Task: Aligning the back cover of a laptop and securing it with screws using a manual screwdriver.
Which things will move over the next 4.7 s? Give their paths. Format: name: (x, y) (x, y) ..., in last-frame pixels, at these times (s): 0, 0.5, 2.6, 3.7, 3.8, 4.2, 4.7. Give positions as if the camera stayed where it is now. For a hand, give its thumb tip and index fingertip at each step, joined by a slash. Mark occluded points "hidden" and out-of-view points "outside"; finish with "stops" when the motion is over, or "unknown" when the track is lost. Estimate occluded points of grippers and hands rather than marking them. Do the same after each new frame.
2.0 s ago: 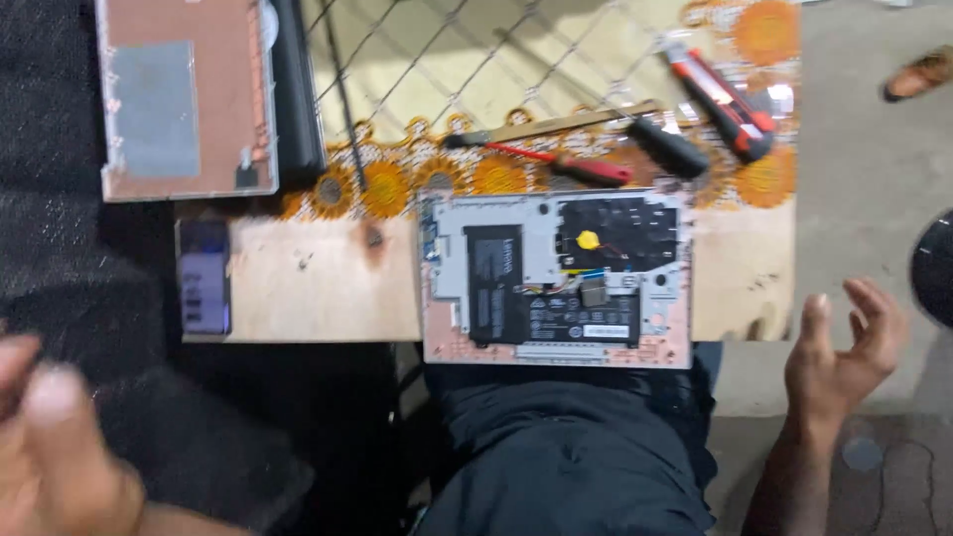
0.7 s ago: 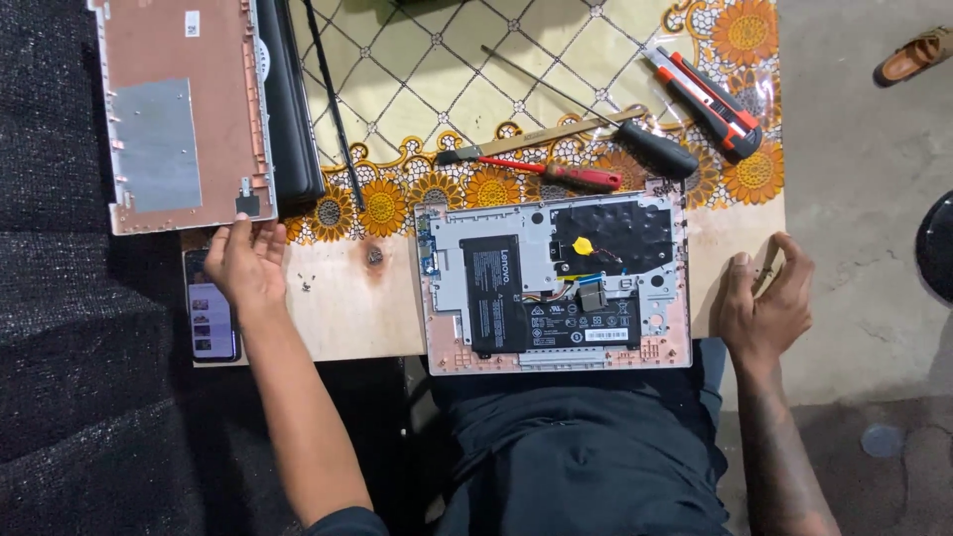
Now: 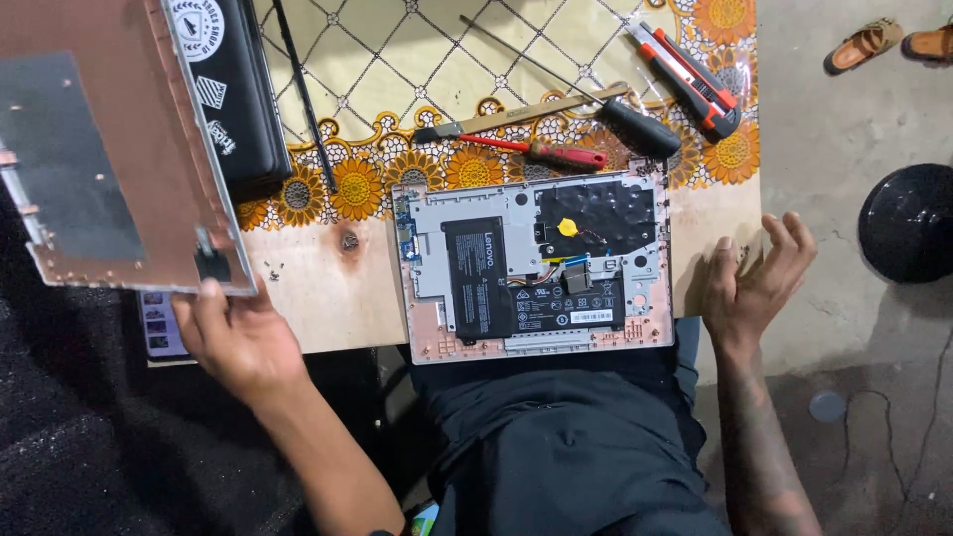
silver laptop back cover with copper-coloured inside: (112, 141) (98, 207) (707, 195) (549, 260) (548, 257) stops
red-handled screwdriver: (539, 150) (538, 150) (493, 72) stops
left hand: (214, 286)/(178, 264) (292, 392)/(222, 305) (492, 286)/(466, 237) (429, 310)/(405, 279) stops
right hand: (731, 239)/(763, 221) (558, 174)/(544, 140) (840, 309)/(834, 270) (648, 341)/(700, 291) (647, 334)/(700, 284) (641, 333)/(693, 282) (637, 334)/(686, 281)

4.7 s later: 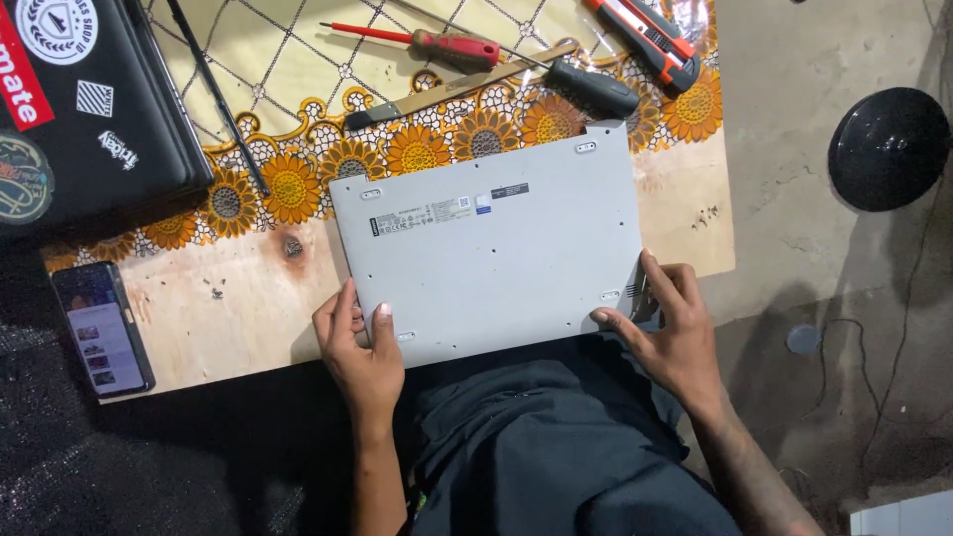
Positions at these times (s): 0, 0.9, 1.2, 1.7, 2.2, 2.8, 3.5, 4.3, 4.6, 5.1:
silver laptop back cover with copper-coloured inside: (490, 247) (488, 245) (488, 245) (488, 242) (491, 244) (503, 263) (510, 264) (519, 274) stops
Lenovo laptop body: (490, 250) (490, 250) (490, 250) (490, 250) (488, 247) (501, 264) (515, 264) (524, 276) (525, 272) (516, 274)
left hand: (382, 311)/(350, 281) (391, 313)/(351, 283) (392, 313)/(351, 281) (399, 307)/(354, 277) (399, 308)/(347, 276) (373, 333)/(371, 298) (416, 362)/(401, 336) (404, 362)/(387, 352) (375, 296)/(356, 280) (381, 224)/(361, 198)
right hand: (603, 314)/(648, 253) (595, 322)/(646, 265) (597, 333)/(648, 265) (621, 305)/(650, 264) (622, 302)/(622, 271) (628, 314)/(629, 258) (632, 313)/(628, 263) (631, 323)/(635, 293) (628, 314)/(655, 311) (620, 185)/(652, 146)

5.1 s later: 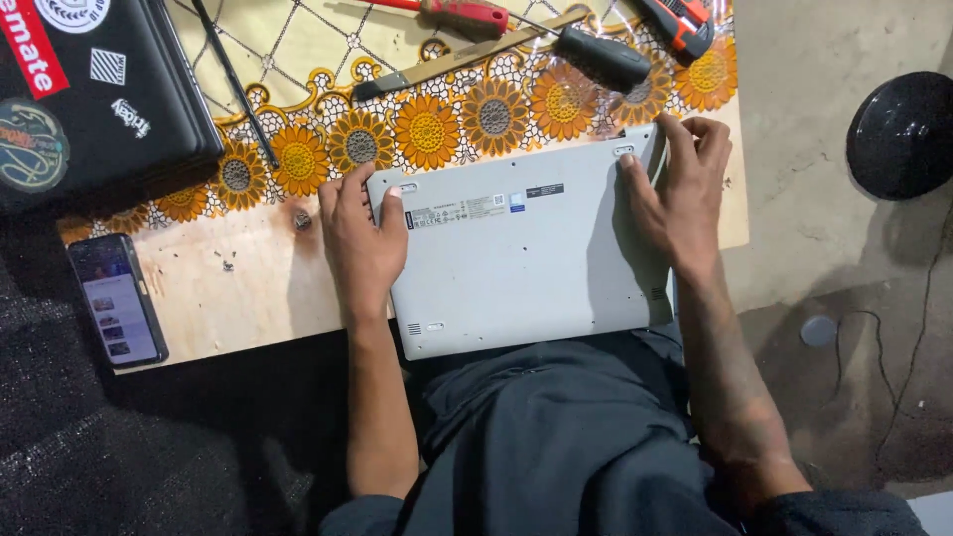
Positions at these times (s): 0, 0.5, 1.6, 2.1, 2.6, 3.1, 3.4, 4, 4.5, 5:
silver laptop back cover with copper-coloured inside: (524, 247) (527, 260) (527, 283) (519, 268) (520, 254) (514, 243) stops
Lenovo laptop body: (524, 250) (527, 263) (527, 283) (519, 271) (520, 257) (514, 246) stops
left hand: (390, 195)/(369, 169) (386, 190)/(380, 172) (403, 248)/(357, 224) (413, 260)/(352, 230) (414, 242)/(357, 216) (418, 228)/(366, 205) (418, 230)/(373, 209) (179, 365)/(169, 384) (127, 375)/(135, 338) (135, 360)/(138, 348)
right hand: (631, 154)/(664, 114) (676, 159)/(686, 147) (660, 201)/(706, 181) (618, 180)/(672, 134) (605, 162)/(660, 123) (623, 157)/(657, 117) (622, 158)/(657, 115) (627, 161)/(658, 123) stops

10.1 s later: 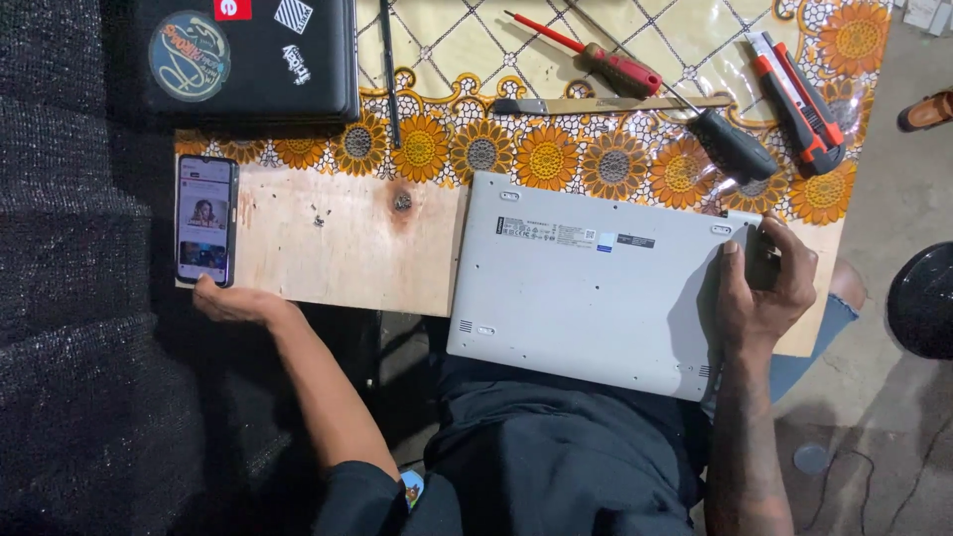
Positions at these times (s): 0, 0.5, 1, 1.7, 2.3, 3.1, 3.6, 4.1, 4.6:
left hand: (206, 279)/(206, 274) (199, 272)/(169, 294) (235, 228)/(207, 227) (249, 233)/(187, 230) (255, 239)/(187, 235) (258, 238)/(217, 236) (260, 239)/(211, 219) (259, 236)/(215, 230) (248, 243)/(199, 259)

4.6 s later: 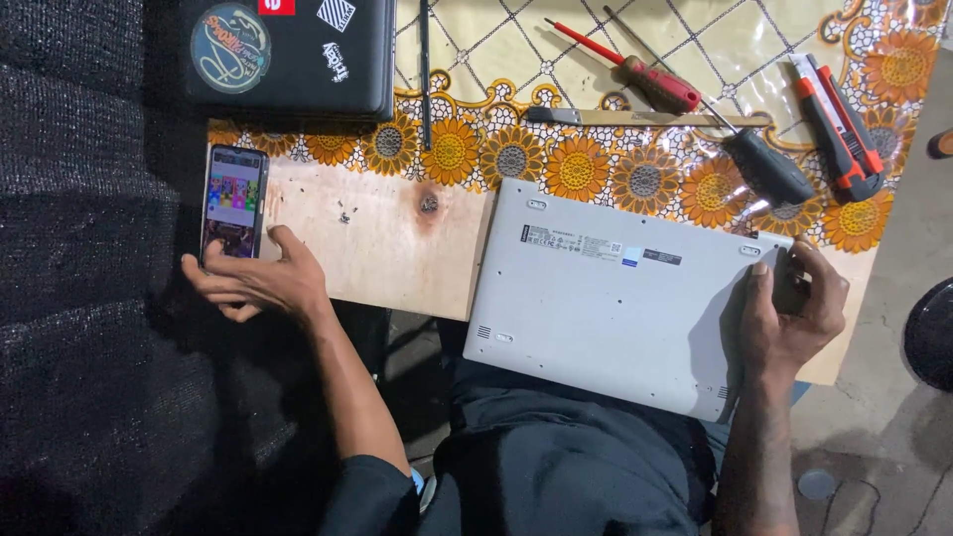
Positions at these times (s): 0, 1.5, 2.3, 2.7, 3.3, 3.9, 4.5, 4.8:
left hand: (274, 231)/(226, 244) (279, 227)/(218, 226) (285, 226)/(239, 203) (285, 223)/(248, 214) (280, 228)/(211, 233) (282, 229)/(222, 220) (281, 228)/(233, 209) (358, 230)/(343, 212)

